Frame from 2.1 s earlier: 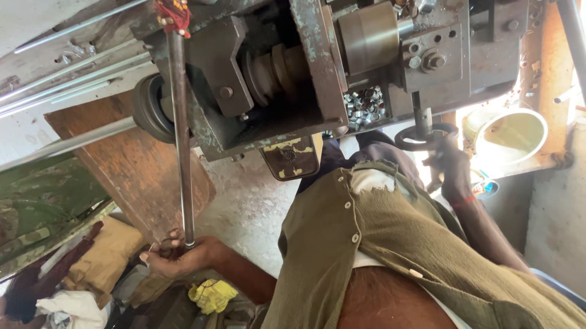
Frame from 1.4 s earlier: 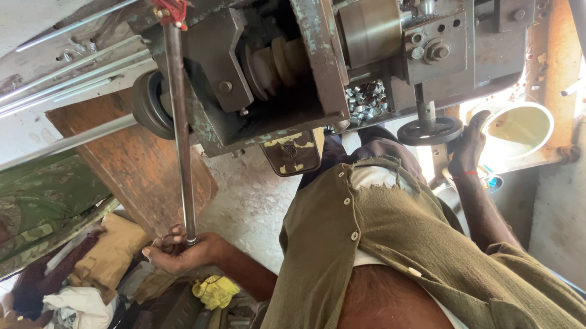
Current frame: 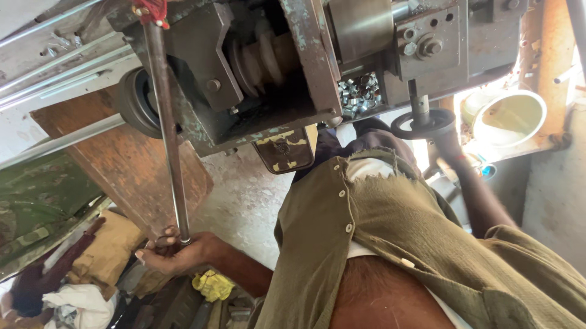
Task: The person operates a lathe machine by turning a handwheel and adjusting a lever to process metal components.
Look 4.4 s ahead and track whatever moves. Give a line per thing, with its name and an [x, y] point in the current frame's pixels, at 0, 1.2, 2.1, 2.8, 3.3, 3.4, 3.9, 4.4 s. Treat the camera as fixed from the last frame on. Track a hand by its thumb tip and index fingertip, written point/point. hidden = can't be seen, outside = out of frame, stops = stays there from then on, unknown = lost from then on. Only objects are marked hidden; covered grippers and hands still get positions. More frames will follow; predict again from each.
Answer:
long steel lever with red cloth: [168, 131] [179, 134] [182, 139] [186, 132] [172, 136] stops
left hand: [142, 258]/[155, 242] [165, 239]/[150, 247] [146, 263]/[166, 250] [156, 247]/[136, 245] [162, 247]/[141, 255] [167, 238]/[148, 252] [164, 241]/[142, 253] [157, 244]/[159, 240]
right hand: [424, 125]/[422, 113] [405, 136]/[405, 136] [403, 143]/[398, 141] [487, 117]/[447, 121] [483, 107]/[443, 120] [473, 115]/[441, 123] [427, 144]/[417, 144] [403, 134]/[400, 122]

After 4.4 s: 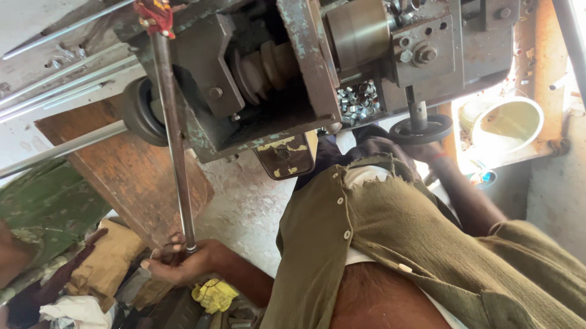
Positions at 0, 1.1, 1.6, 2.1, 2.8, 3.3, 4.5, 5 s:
left hand: [157, 252]/[159, 247] [157, 269]/[164, 255] [142, 267]/[151, 252] [146, 266]/[150, 249] [139, 264]/[148, 246] [139, 266]/[154, 248] [143, 269]/[156, 252] [166, 243]/[145, 263]
right hand: [400, 138]/[396, 127] [384, 139]/[384, 140] [411, 134]/[411, 121] [471, 113]/[438, 135] [421, 137]/[418, 136] [404, 149]/[395, 147] [469, 119]/[437, 124] [476, 110]/[443, 134]

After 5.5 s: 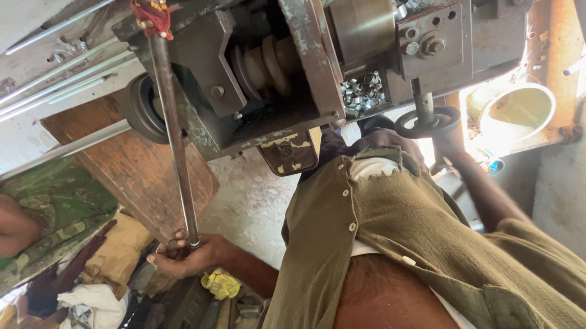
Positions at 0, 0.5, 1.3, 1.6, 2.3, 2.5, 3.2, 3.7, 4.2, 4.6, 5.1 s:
left hand: [172, 235]/[150, 256] [183, 237]/[158, 261] [158, 252]/[157, 252] [172, 233]/[149, 257] [152, 256]/[168, 242] [150, 256]/[168, 243] [158, 260]/[149, 245] [149, 256]/[166, 242] stops
right hand: [429, 121]/[424, 115] [412, 120]/[407, 121] [449, 123]/[435, 121] [484, 103]/[444, 116] [402, 134]/[408, 131] [436, 124]/[430, 118] [406, 137]/[406, 137] [421, 126]/[417, 130] [485, 100]/[454, 123] [425, 122]/[417, 127] [411, 138]/[407, 136]

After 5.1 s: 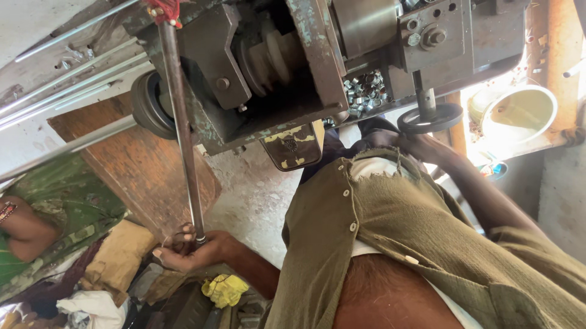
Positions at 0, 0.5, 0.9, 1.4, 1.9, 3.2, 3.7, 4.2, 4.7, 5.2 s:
left hand: [157, 255]/[172, 241] [173, 243]/[157, 242] [161, 251]/[168, 237] [154, 252]/[173, 242] [176, 240]/[163, 240] [150, 256]/[169, 240] [169, 245]/[162, 239] [155, 252]/[173, 238] stops
right hand: [414, 138]/[410, 137] [423, 131]/[418, 127] [428, 127]/[417, 133] [485, 102]/[449, 118] [411, 122]/[411, 121] [422, 134]/[422, 142] [484, 104]/[453, 128] [416, 129]/[416, 128] [398, 139]/[405, 145] [421, 138]/[412, 143]

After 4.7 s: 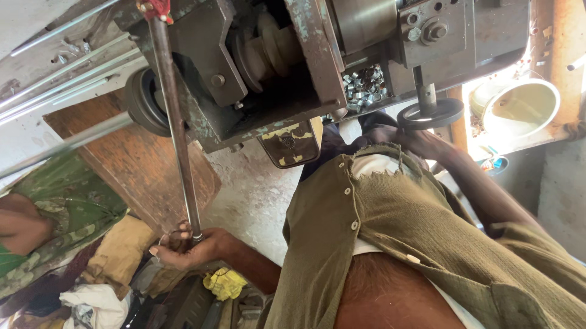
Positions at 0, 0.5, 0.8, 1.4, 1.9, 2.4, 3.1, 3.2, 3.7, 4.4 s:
left hand: [152, 252]/[168, 239] [149, 250]/[168, 236] [147, 252]/[167, 238] [153, 250]/[171, 234] [152, 248]/[172, 233] [161, 254]/[175, 236] [171, 242]/[162, 236] [171, 240]/[160, 240] [153, 249]/[172, 235] [151, 249]/[172, 238]
right hand: [398, 136]/[405, 142] [422, 135]/[413, 141] [413, 131]/[415, 129] [484, 94]/[450, 113] [407, 126]/[402, 128] [416, 122]/[416, 126] [415, 131]/[411, 130] [429, 125]/[419, 131] [485, 95]/[449, 110] [444, 121]/[439, 111]

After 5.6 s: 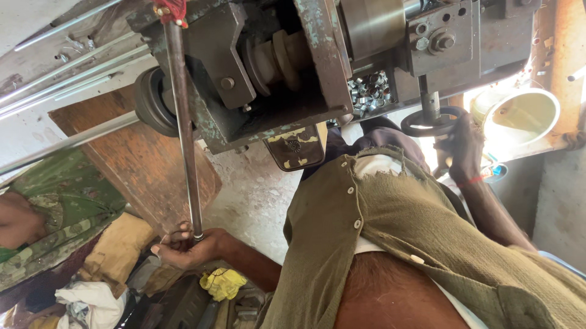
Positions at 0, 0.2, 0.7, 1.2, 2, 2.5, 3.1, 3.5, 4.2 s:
left hand: [154, 253]/[172, 234] [154, 252]/[170, 235] [155, 250]/[175, 236] [157, 249]/[168, 236] [152, 250]/[169, 237] [153, 248]/[173, 239] [157, 250]/[169, 236] [187, 232]/[171, 246] [154, 252]/[172, 238]
right hand: [449, 122]/[437, 123] [492, 105]/[450, 116] [441, 124]/[431, 130] [422, 145]/[419, 150] [420, 128]/[421, 122] [490, 101]/[449, 114] [407, 129]/[406, 133] [412, 136]/[417, 141] [427, 123]/[424, 118]

